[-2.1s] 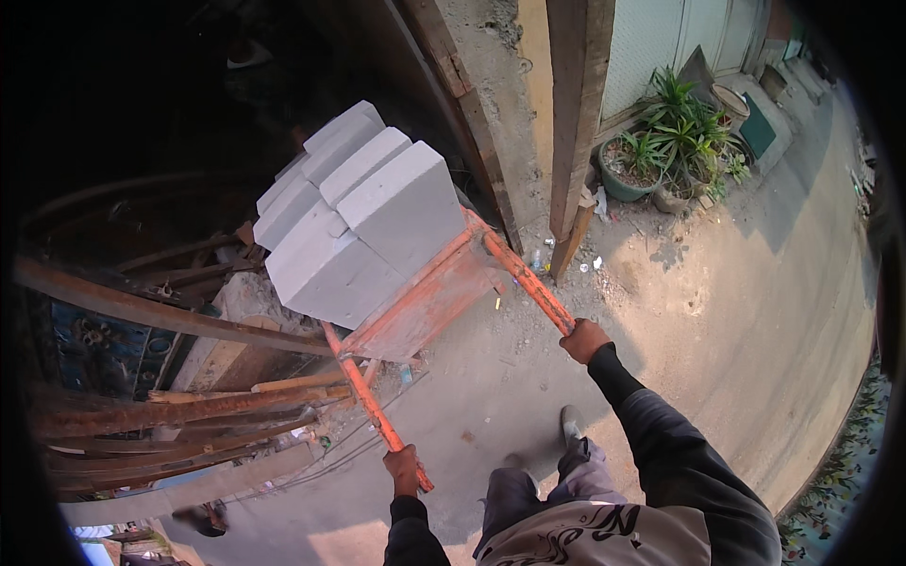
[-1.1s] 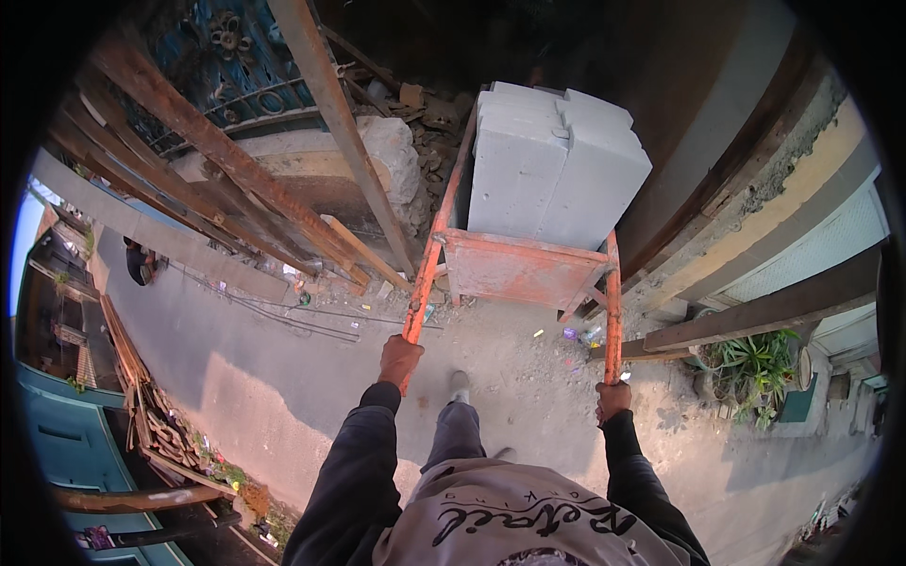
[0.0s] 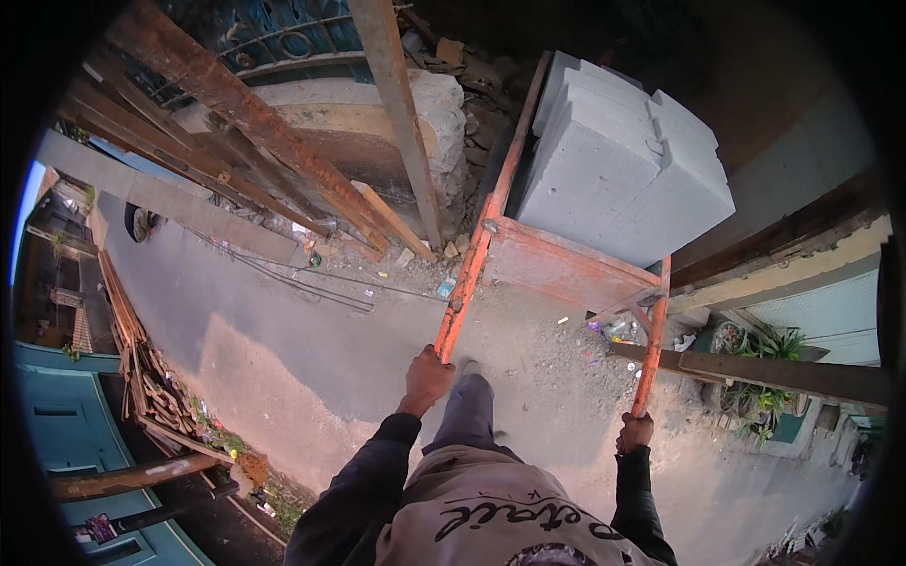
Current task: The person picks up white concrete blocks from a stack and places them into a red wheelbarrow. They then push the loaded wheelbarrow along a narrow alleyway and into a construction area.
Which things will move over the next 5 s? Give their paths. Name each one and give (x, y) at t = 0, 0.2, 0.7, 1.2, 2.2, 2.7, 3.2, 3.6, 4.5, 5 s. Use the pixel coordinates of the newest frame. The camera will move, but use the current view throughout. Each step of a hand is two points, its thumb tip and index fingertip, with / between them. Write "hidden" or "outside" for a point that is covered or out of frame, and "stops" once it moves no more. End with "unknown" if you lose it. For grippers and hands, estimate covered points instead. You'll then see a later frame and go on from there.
red wheelbarrow loaded with white blocks: (573, 259) (589, 252) (590, 229) (599, 192) (623, 109) (625, 110) (621, 103) (617, 101) (611, 110) (615, 94)
left hand: (451, 365)/(437, 358) (465, 361)/(452, 355) (458, 326)/(446, 319) (493, 273)/(479, 266) (531, 149)/(524, 145) (541, 149)/(532, 146) (544, 139)/(529, 142) (548, 138)/(532, 140) (549, 152)/(531, 139) (566, 118)/(574, 107)
right hand: (629, 416)/(634, 415) (640, 409)/(643, 408) (620, 390)/(626, 389) (647, 340)/(648, 343) (678, 221)/(682, 232) (691, 219)/(699, 226) (694, 211)/(703, 218) (697, 213)/(706, 219) (694, 227)/(704, 233) (706, 202)/(717, 208)

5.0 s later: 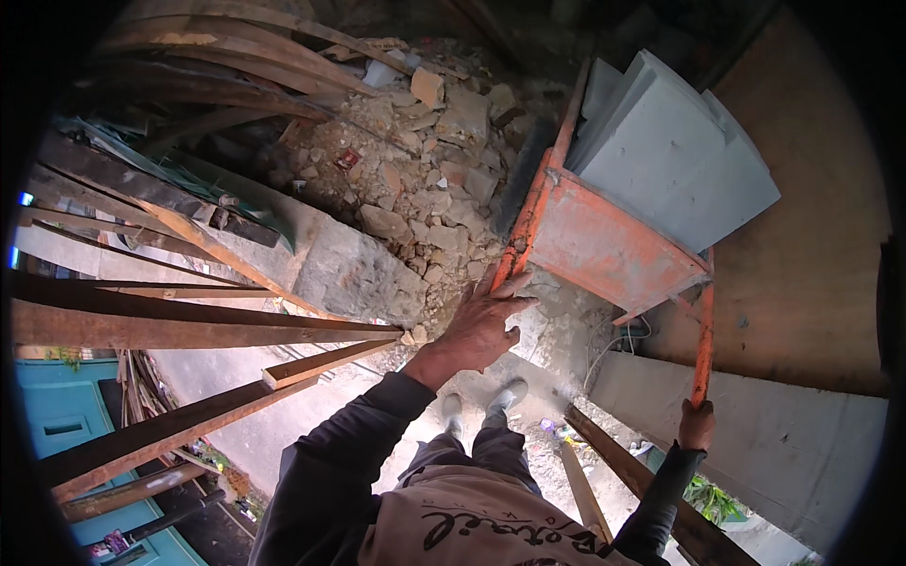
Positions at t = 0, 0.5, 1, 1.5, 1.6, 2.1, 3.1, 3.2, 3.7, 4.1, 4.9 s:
red wheelbarrow loaded with white blocks: (619, 236) (644, 230) (695, 224) (692, 164) (705, 153) (648, 132) (617, 96) (624, 99) (611, 123) (606, 146) (620, 99)
left hand: (511, 332)/(532, 303) (537, 300)/(542, 276) (547, 235)/(546, 202) (598, 139)/(597, 119) (608, 151)/(604, 138) (631, 128)/(621, 141) (618, 145)/(599, 154) (615, 151)/(602, 159) (611, 140)/(582, 146) (617, 139)/(587, 150) (593, 139)/(569, 141)
right hand: (687, 400)/(699, 404) (710, 380)/(719, 385) (732, 355)/(736, 364) (762, 303)/(769, 319) (761, 312)/(768, 329) (776, 323)/(780, 344) (767, 331)/(772, 350) (767, 342)/(772, 360) (772, 349)/(773, 366) (776, 364)/(780, 384) (771, 351)/(775, 374)

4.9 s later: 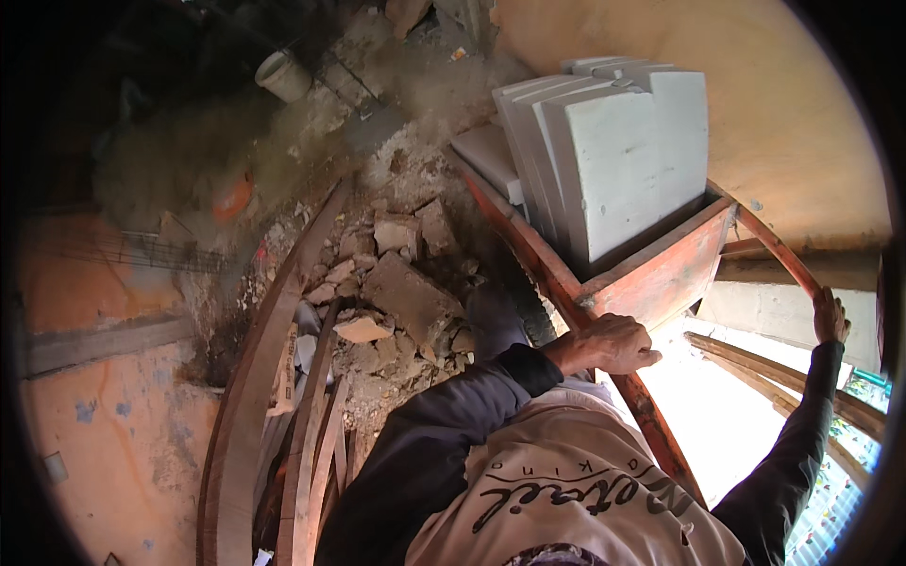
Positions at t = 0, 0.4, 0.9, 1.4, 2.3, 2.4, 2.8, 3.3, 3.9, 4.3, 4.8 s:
red wheelbarrow loaded with white blocks: (623, 269) (594, 236) (590, 204) (580, 150) (525, 161) (505, 147) (466, 123) stops
left hand: (657, 363)/(628, 363) (659, 367)/(645, 358) (657, 382)/(652, 367) (650, 386)/(645, 374) (632, 359)/(634, 353) (611, 338)/(615, 332) (378, 228)/(366, 226) (331, 281)/(302, 272) (321, 280)/(315, 281) (331, 292)/(313, 286) (345, 307)/(321, 296)
right hand: (819, 292)/(826, 294) (813, 299)/(824, 303) (814, 321)/(829, 316) (774, 249)/(786, 236) (610, 117)/(616, 109) (610, 115)/(618, 107) (602, 102)/(615, 99) (602, 106)/(613, 104) (604, 104)/(614, 106) (601, 109)/(610, 112) (617, 123)/(623, 123)

